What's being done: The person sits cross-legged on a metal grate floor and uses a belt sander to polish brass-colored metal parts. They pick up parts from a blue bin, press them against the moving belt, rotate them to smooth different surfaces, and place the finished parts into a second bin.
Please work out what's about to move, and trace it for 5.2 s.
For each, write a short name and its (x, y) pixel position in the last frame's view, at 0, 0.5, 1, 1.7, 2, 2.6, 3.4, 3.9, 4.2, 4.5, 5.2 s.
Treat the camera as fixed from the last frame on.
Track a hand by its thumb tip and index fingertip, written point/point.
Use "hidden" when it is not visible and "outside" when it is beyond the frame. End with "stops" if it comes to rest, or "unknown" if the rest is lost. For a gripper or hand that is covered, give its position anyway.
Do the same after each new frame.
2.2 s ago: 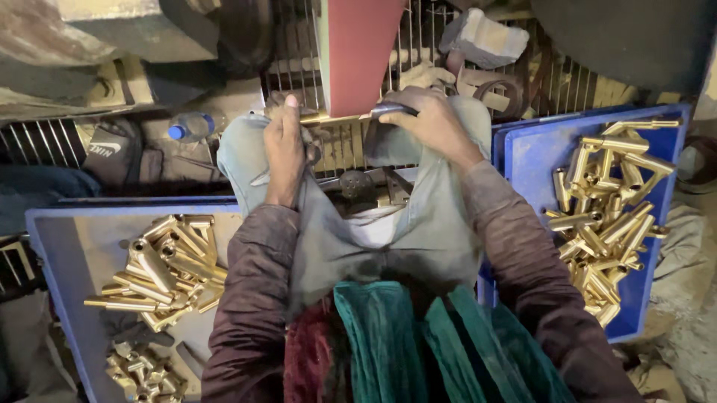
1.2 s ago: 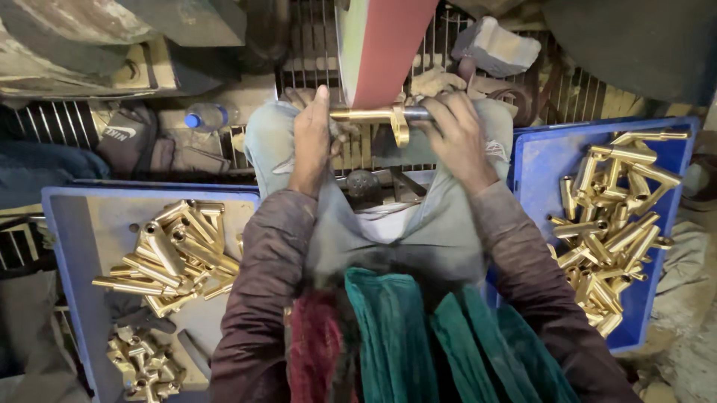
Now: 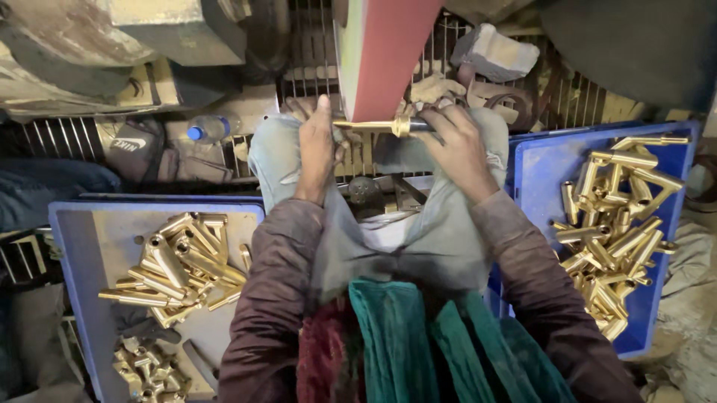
brass faucet body: (378, 125) (365, 125) (381, 165) (364, 195) (347, 204) (354, 189) (365, 180) (425, 207) stops
dark metal holding rod: (421, 127) (404, 134) (420, 197) (398, 224) (390, 228) (392, 219) (397, 216) (427, 247) (437, 236) (437, 243) (439, 236)
small dark worn pad: (337, 132) (325, 121) (339, 131) (316, 169) (308, 180) (299, 168) hidden hidden hidden hidden hidden
left hand: (320, 98)/(337, 127) (307, 93)/(335, 115) (326, 117)/(347, 128) (336, 148)/(334, 162) (305, 159)/(311, 168) (281, 154)/(295, 153) (361, 208)/(364, 193) (388, 232)/(396, 216) (401, 232)/(397, 223) (396, 245)/(394, 230) (395, 235)/(390, 228)
right hand: (416, 133)/(423, 113) (408, 136)/(406, 132) (411, 202)/(426, 181) (379, 225)/(384, 210) (374, 230)/(377, 212) (377, 219)/(372, 220) (387, 218)/(384, 227) (417, 252)/(414, 253) (417, 241)/(412, 244) (415, 250)/(410, 253) (417, 238)/(414, 237)

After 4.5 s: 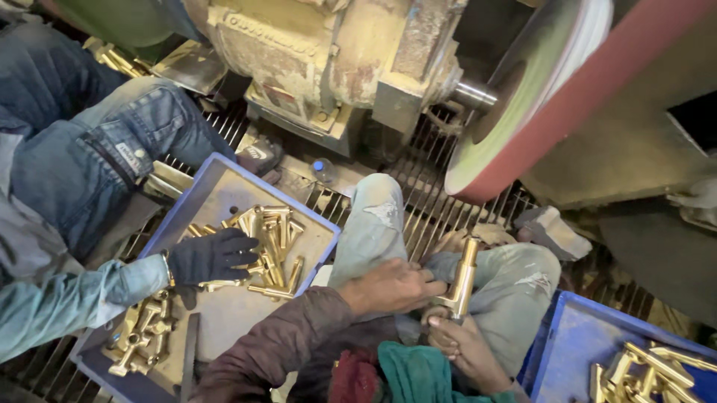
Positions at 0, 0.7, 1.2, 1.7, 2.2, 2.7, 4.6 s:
brass faucet body: (462, 284) (458, 285) (452, 268) (377, 223) (247, 217) hidden (264, 224)
dark metal holding rod: (455, 322) (454, 320) (455, 303) (451, 300) (455, 285) (509, 259) hidden
small dark worn pad: hidden hidden hidden hidden hidden (341, 213) (432, 229)
left hand: (428, 303)/(431, 290) (423, 298)/(421, 290) (424, 290)/(417, 284) (379, 261)/(370, 251) (267, 225)/(252, 238) (347, 211)/(346, 205) (447, 235)/(441, 222)
right hand: (433, 320)/(426, 321) (433, 313)/(430, 312) (435, 300)/(435, 309) (434, 293)/(441, 290) (438, 284)/(448, 284) (496, 258)/(492, 257) (599, 347)/(607, 343)

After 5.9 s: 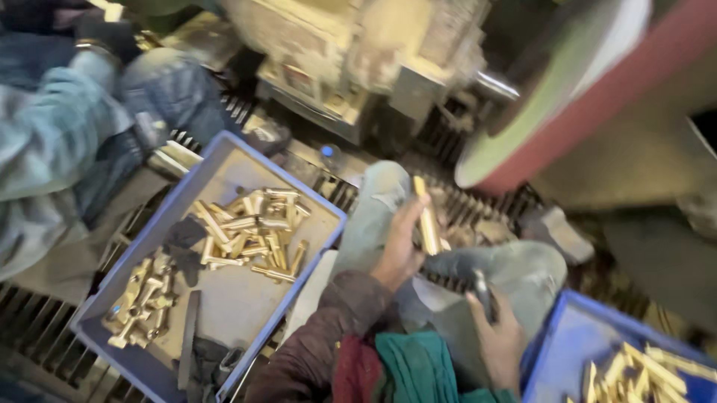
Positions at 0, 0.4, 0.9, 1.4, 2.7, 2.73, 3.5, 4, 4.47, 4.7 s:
brass faucet body: (428, 222) (431, 210) (432, 220) (478, 263) (432, 234) (433, 232) (449, 200) stops
dark metal holding rod: (484, 296) (453, 262) (442, 264) hidden (475, 263) (475, 259) (490, 223) (492, 222) stops
left hand: (423, 199)/(437, 194) (424, 186)/(429, 178) (446, 198)/(440, 185) (506, 270)/(499, 243) (420, 199)/(409, 202) (419, 197)/(410, 201) (417, 165)/(416, 188) (416, 159)/(424, 184) stops
right hand: (471, 299)/(486, 286) (445, 265)/(462, 252) (441, 261)/(432, 267) (438, 266)/(443, 260) (463, 265)/(470, 252) (464, 263)/(472, 250) (482, 227)/(494, 215) (486, 229)/(499, 216) (486, 220)/(497, 209) (485, 221)/(497, 210)

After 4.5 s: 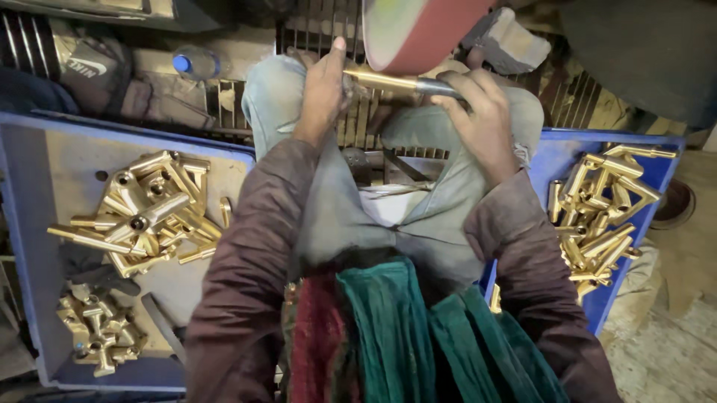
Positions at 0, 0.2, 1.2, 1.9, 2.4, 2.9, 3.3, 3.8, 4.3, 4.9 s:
brass faucet body: (384, 82) (383, 84) (400, 87) (403, 91) (393, 97) (389, 96) (368, 86) (367, 86) (371, 97) (372, 89)
dark metal holding rod: (439, 88) (441, 93) (455, 101) (453, 95) (459, 114) (453, 105) (428, 92) (428, 87) (418, 93) (430, 94)
small dark worn pad: (346, 87) (346, 87) (349, 89) (360, 83) (343, 96) (337, 97) (321, 96) (322, 85) (326, 98) (328, 97)
left hand: (337, 41)/(351, 71) (335, 41)/(349, 71) (338, 40)/(363, 74) (342, 38)/(364, 74) (335, 52)/(355, 85) (323, 65)/(346, 80) (310, 54)/(333, 65) (306, 52)/(329, 66) (312, 63)/(332, 80) (318, 63)/(336, 77)
right hand: (435, 101)/(445, 81) (434, 103)/(446, 82) (451, 112)/(462, 87) (454, 96)/(446, 95) (456, 121)/(450, 112) (444, 117)/(456, 90) (421, 101)/(426, 81) (422, 90)/(424, 77) (430, 77)/(424, 88) (421, 102)/(425, 82)

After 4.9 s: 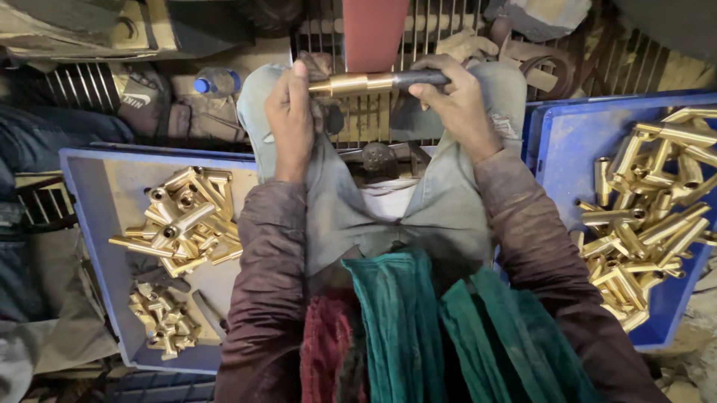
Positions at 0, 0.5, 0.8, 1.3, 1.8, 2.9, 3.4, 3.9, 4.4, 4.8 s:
brass faucet body: (358, 84) (365, 93) (369, 82) (368, 85) (372, 91) (395, 98) (385, 74) (385, 79) (430, 134) (431, 136)
dark metal holding rod: (420, 78) (407, 79) (429, 75) (427, 72) (433, 87) (419, 162) (399, 88) (401, 80) (431, 218) (428, 221)
small dark worn pad: (315, 98) (323, 105) (319, 96) (326, 97) (320, 101) (365, 136) (359, 92) (357, 84) (381, 157) (384, 160)
left hand: (298, 68)/(321, 78) (300, 68)/(322, 80) (302, 63)/(324, 79) (306, 64)/(327, 73) (301, 70)/(316, 80) (378, 140)/(380, 115) (375, 91)/(377, 81) (375, 79)/(380, 70) (401, 176)/(403, 151) (403, 178)/(405, 155)
right hand: (411, 88)/(413, 67) (417, 62)/(421, 76) (425, 78)/(426, 67) (425, 71)/(425, 64) (432, 83)/(433, 78) (407, 150)/(409, 135) (382, 101)/(382, 89) (384, 90)/(385, 73) (422, 165)/(428, 150) (418, 175)/(421, 160)

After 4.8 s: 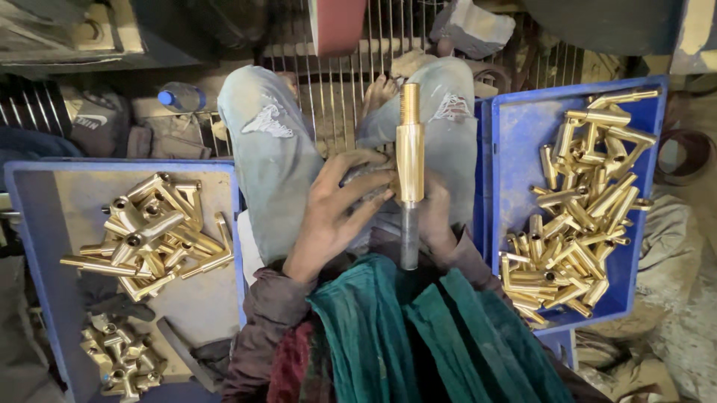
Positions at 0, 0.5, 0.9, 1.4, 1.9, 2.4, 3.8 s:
brass faucet body: (410, 153) (406, 157) (400, 160) (373, 171) (359, 184) (357, 158) (339, 80)
dark metal holding rod: (409, 235) (404, 237) (401, 238) (395, 243) (414, 235) (401, 179) (392, 73)
small dark worn pad: (367, 179) (366, 183) (358, 182) (307, 128) (327, 147) (310, 136) (295, 95)
left hand: (387, 197)/(388, 174) (385, 200)/(387, 178) (376, 198)/(376, 175) (299, 123)/(305, 116) (337, 130)/(341, 153) (311, 122)/(314, 131) (275, 62)/(292, 88)
right hand: (397, 190)/(399, 175) (394, 187)/(394, 177) (387, 189)/(393, 175) (371, 201)/(367, 182) (369, 222)/(356, 204) (405, 178)/(388, 177) (380, 84)/(387, 57)

